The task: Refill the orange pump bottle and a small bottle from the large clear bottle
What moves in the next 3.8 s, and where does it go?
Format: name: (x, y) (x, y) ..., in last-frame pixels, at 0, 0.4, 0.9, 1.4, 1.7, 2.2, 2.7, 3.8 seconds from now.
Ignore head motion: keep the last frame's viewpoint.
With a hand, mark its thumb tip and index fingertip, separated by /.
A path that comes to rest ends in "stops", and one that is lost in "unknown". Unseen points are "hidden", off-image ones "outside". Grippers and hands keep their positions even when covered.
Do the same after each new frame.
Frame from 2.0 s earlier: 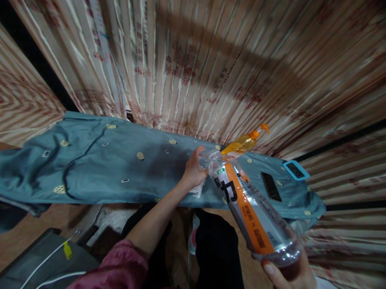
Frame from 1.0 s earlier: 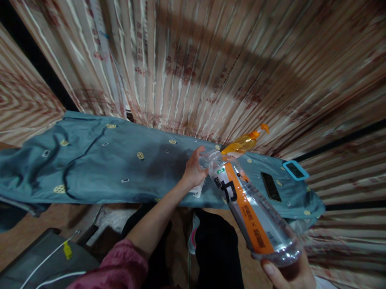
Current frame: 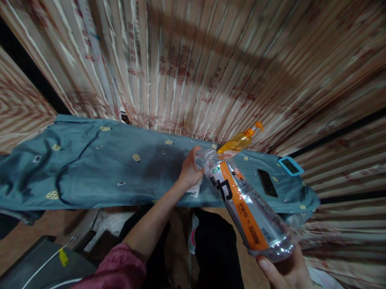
right hand: (255, 243)/(273, 224) (255, 244)/(272, 224) (255, 244)/(272, 224) (256, 245)/(272, 225) (255, 245)/(272, 224) (259, 244)/(276, 220) (260, 243)/(275, 223) (264, 249)/(274, 226)

